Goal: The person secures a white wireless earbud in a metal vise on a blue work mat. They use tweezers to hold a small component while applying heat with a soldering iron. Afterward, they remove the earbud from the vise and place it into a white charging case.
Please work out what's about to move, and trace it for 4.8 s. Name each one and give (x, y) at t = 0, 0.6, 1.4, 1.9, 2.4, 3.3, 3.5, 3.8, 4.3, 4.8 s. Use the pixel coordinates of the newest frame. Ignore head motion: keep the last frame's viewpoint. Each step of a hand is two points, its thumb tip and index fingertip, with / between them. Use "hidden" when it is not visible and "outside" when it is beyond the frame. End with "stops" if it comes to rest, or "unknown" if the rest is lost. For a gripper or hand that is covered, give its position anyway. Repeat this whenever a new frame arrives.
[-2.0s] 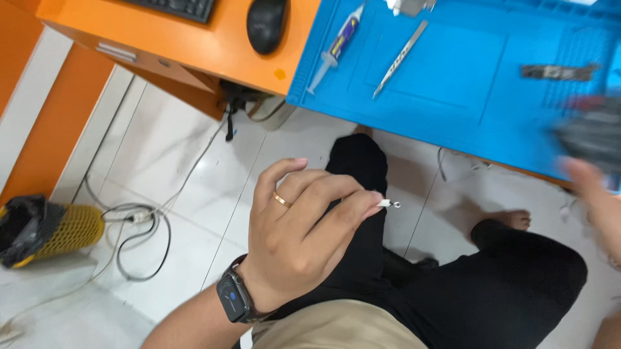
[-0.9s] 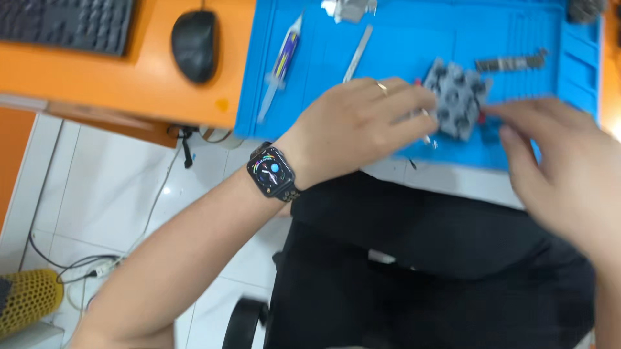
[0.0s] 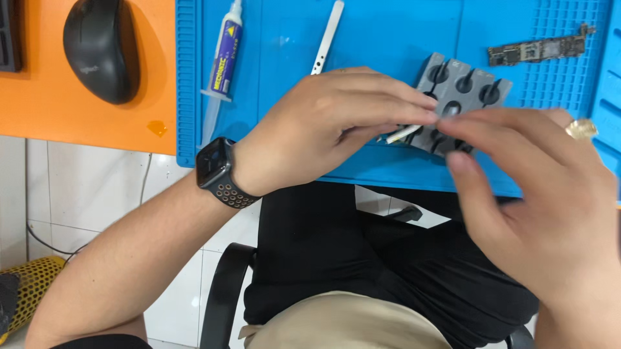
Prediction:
white wireless earbud: (406, 132) (399, 119) (415, 125) (404, 117) (397, 121) stops
gray metal vise with red knobs: (458, 105) (456, 97) (456, 97) (456, 97) (456, 97) (444, 106) (439, 109) (432, 119) (441, 126) (441, 126)
left hand: (398, 128)/(431, 119) (413, 111)/(429, 108) (421, 119)/(434, 111) (409, 115)/(432, 102) (392, 83)/(410, 70) (396, 113)/(391, 94) (393, 117)/(390, 93) (388, 134)/(383, 106) (386, 137)/(382, 114) (381, 150)/(413, 79)
right hand: (459, 150)/(448, 129) (420, 158)/(422, 127) (437, 139)/(434, 141) (533, 153)/(526, 135) (551, 140)/(534, 108) (433, 128)/(423, 104) (438, 121)/(420, 104) (444, 118)/(417, 98) (488, 121)/(475, 99) (499, 166)/(502, 111)

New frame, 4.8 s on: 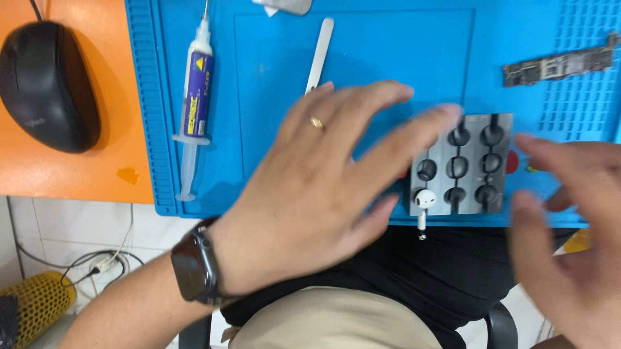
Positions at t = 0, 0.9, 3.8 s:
gray metal vise with red knobs: (459, 165) (513, 82) (430, 114)
silver metal tweezers: (317, 64) (317, 64) (288, 67)
left hand: (390, 194)/(429, 129) (463, 129)/(483, 45) (279, 115)/(270, 117)
right hand: (521, 201)/(523, 138) (556, 130)/(573, 62) (588, 251)/(552, 261)

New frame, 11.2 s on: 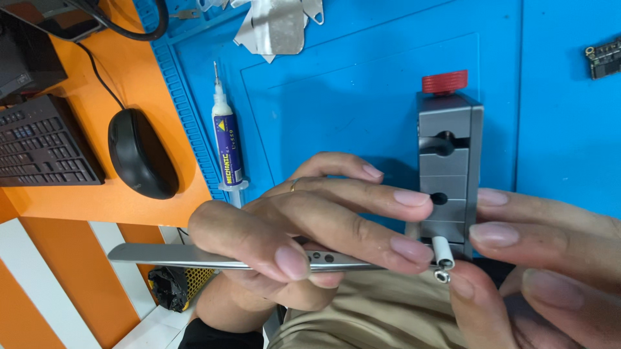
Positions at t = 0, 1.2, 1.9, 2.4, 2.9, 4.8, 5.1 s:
silver metal tweezers: (267, 260) (251, 273) (227, 302) (308, 326) (227, 338) (259, 343) (245, 339)
left hand: (331, 287)/(294, 263) (325, 301)/(282, 280) (331, 316)/(282, 299) outside/(331, 340) (323, 336)/(304, 323) outside/(294, 343) outside/(305, 336)
right hand: (459, 290)/(530, 268) (462, 290)/(519, 266) (488, 263)/(506, 252) (490, 294)/(548, 269) unknown

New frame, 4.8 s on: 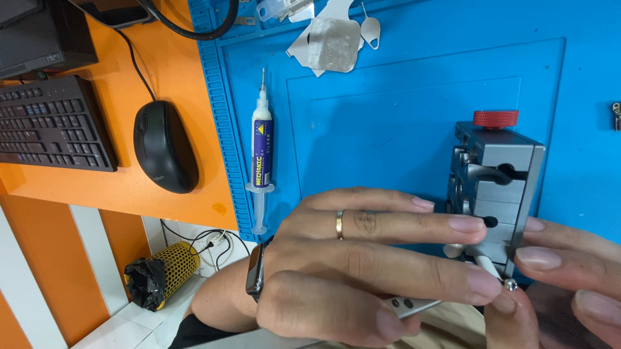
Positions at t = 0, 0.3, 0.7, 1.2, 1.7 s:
silver metal tweezers: (354, 330) (323, 327) (310, 303) (310, 293) (311, 282)
left hand: outside/(399, 330) (403, 342)/(386, 328) (391, 333)/(401, 296) (369, 317)/(411, 296) (395, 284)/(395, 288)
right hand: (502, 310)/(578, 289) (511, 323)/(575, 288) (503, 298)/(585, 287) (503, 309)/(585, 289) (505, 316)/(585, 289)

